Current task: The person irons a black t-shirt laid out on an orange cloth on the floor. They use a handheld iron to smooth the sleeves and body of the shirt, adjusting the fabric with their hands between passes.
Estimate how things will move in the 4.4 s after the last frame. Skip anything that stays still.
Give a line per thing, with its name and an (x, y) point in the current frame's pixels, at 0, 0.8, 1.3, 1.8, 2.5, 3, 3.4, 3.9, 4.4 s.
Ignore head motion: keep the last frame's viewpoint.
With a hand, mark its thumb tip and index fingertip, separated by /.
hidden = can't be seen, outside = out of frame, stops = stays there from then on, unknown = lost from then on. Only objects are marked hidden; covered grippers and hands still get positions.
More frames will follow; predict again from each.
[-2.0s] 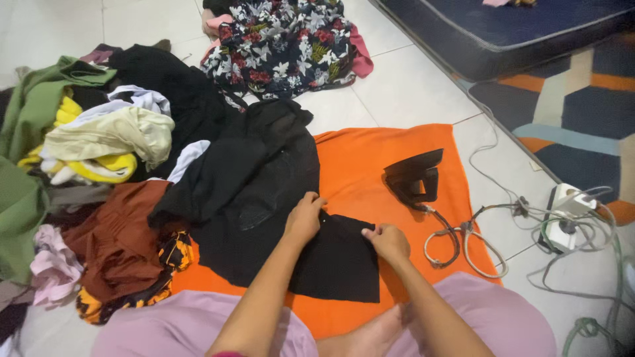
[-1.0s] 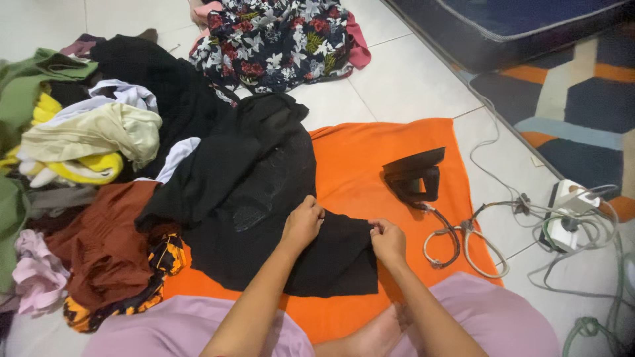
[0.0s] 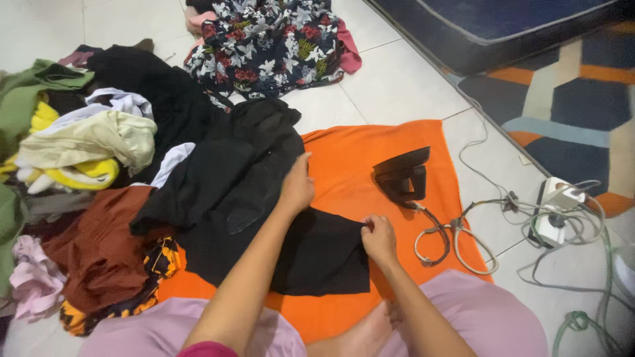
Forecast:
black t-shirt: (248, 201) (256, 196) (268, 202) (265, 195) (266, 193) (266, 203) stops
left hand: (311, 179)/(310, 160) (351, 208)/(354, 202) (377, 213)/(377, 207) (314, 205)/(316, 199) (344, 227)/(345, 201) (284, 275)/(282, 269) (283, 261)/(280, 261) (279, 267)/(267, 268) (353, 264)/(347, 238)
right hand: (365, 225)/(366, 222) (351, 250)/(360, 237) (394, 275)/(401, 274) (371, 210)/(375, 207) (365, 227)/(385, 207) (396, 258)/(403, 255) (396, 256)/(402, 256) (400, 262)/(396, 266) (356, 250)/(360, 225)

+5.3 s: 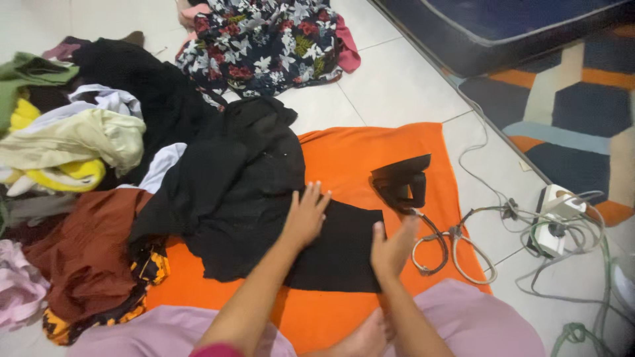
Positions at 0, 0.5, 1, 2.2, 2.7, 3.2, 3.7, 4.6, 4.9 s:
black t-shirt: (256, 201) (253, 208) (253, 210) (254, 212) (253, 214) (253, 214) (253, 211) stops
black corded iron: (401, 183) (370, 216) (354, 238) (345, 270) (330, 294) (342, 285) (356, 222) (324, 288) (347, 241)
left hand: (325, 217)/(328, 193) (311, 316)/(319, 290) (301, 305)/(307, 301) (289, 302)/(287, 282) (271, 290)/(276, 280) (285, 288)/(281, 279) (282, 289)/(279, 287) (280, 249)/(288, 240) (291, 253)/(292, 238)
right hand: (377, 224)/(412, 214) (362, 207)/(378, 201) (339, 225)/(361, 221) (328, 267)/(349, 253) (316, 305)/(334, 284) (333, 292)/(349, 273) (339, 212)/(361, 208) (312, 302)/(329, 283) (333, 240)/(352, 229)

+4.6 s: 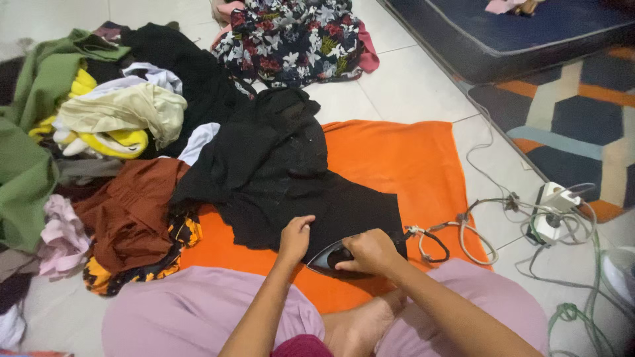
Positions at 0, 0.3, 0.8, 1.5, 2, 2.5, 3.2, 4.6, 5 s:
black t-shirt: (283, 181) (285, 185) (284, 176) (284, 178) (284, 182) (283, 184) (289, 179) (313, 109) (309, 165)
black corded iron: (349, 256) (369, 217) (390, 235) (379, 218) (360, 241) (364, 237) (442, 173) (446, 167) (446, 167)
left hand: (305, 224)/(313, 216) (316, 229)/(316, 215) (359, 241)/(347, 211) (336, 238)/(327, 213) (287, 203)/(299, 199) (306, 217)/(308, 208) (345, 205)/(342, 184) (301, 101)/(302, 92) (285, 227)/(295, 211)
right hand: (338, 268)/(353, 253) (357, 216)/(374, 208) (380, 222)/(401, 223) (365, 199)/(384, 203) (346, 241)/(365, 232) (353, 239)/(370, 227) (447, 184)/(449, 187) (395, 147)/(398, 135) (349, 271)/(350, 269)

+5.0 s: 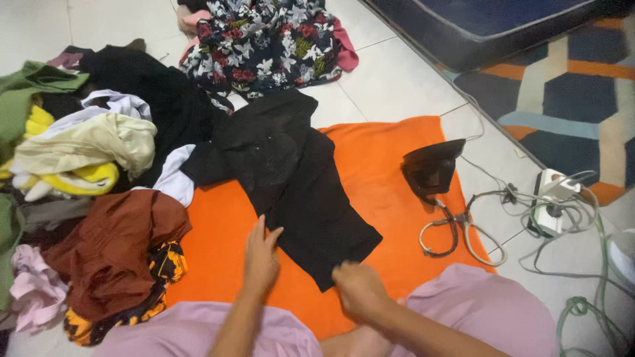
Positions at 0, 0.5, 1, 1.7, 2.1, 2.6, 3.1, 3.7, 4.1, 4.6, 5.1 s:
black t-shirt: (288, 178) (289, 180) (290, 185) (282, 189) (280, 192) (279, 191) (279, 187) (284, 188) (285, 191) (279, 184) (287, 191)
black corded iron: (432, 169) (432, 169) (427, 168) (300, 263) (296, 288) (329, 240) (342, 227) (310, 282) (320, 238) (290, 230) (342, 204)
left hand: (271, 245)/(280, 226) (308, 273)/(306, 263) (304, 287)/(304, 271) (296, 288)/(287, 281) (260, 267)/(252, 262) (276, 241)/(267, 241) (273, 241)/(266, 247) (272, 239)/(268, 248) (272, 246)/(266, 245) (264, 221)/(263, 224) (248, 215)/(246, 215)
right hand: (341, 285)/(342, 283) (373, 240)/(380, 237) (425, 181)/(437, 178) (302, 245)/(320, 238) (298, 278)/(312, 265) (332, 219)/(352, 217) (348, 200)/(366, 204) (310, 282)/(327, 264) (320, 234)/(335, 221) (287, 240)/(303, 232) (337, 189)/(353, 193)

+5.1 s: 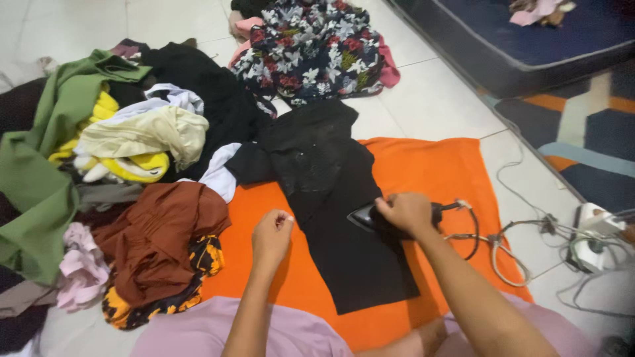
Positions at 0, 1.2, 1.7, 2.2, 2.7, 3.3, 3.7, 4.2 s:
black t-shirt: (325, 196) (325, 196) (327, 197) (322, 195) (327, 178) (323, 218) (326, 228) (286, 240)
black corded iron: (389, 218) (394, 237) (457, 184) (463, 194) (482, 193) stops
left hand: (291, 218)/(288, 218) (331, 269)/(327, 245) (330, 268)/(324, 247) (377, 227)/(386, 210) (373, 201)/(378, 199) (372, 227)/(370, 184) (309, 171)/(303, 161) (232, 246)/(213, 230)
right hand: (377, 202)/(392, 208) (373, 224)/(400, 226) (472, 178)/(468, 189) (473, 206)/(478, 201) (421, 205)/(402, 203) (346, 313)/(338, 290) (379, 288)/(367, 265) (390, 290)/(393, 277)

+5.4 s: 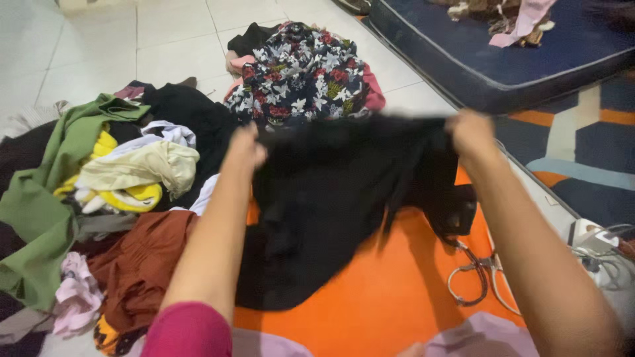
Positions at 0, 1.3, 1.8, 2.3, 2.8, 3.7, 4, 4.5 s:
black t-shirt: (327, 193) (322, 215) (318, 215) (318, 215) (318, 215) (307, 214) (305, 205) (322, 224)
black corded iron: (454, 211) (454, 211) (453, 203) (505, 212) (529, 219) (537, 231) stops
left hand: (253, 117)/(255, 123) (209, 247)/(184, 242) (380, 303)/(369, 281) (505, 246)/(493, 236) (522, 263)/(504, 239) (349, 256)/(356, 245) (265, 270)/(268, 272) (253, 304)/(253, 289)
right hand: (450, 123)/(439, 121) (395, 312)/(392, 302) (449, 217)/(454, 219) (494, 233)/(498, 237) (515, 237)/(519, 239) (389, 209)/(390, 206) (391, 185)/(400, 182) (455, 234)/(449, 224)

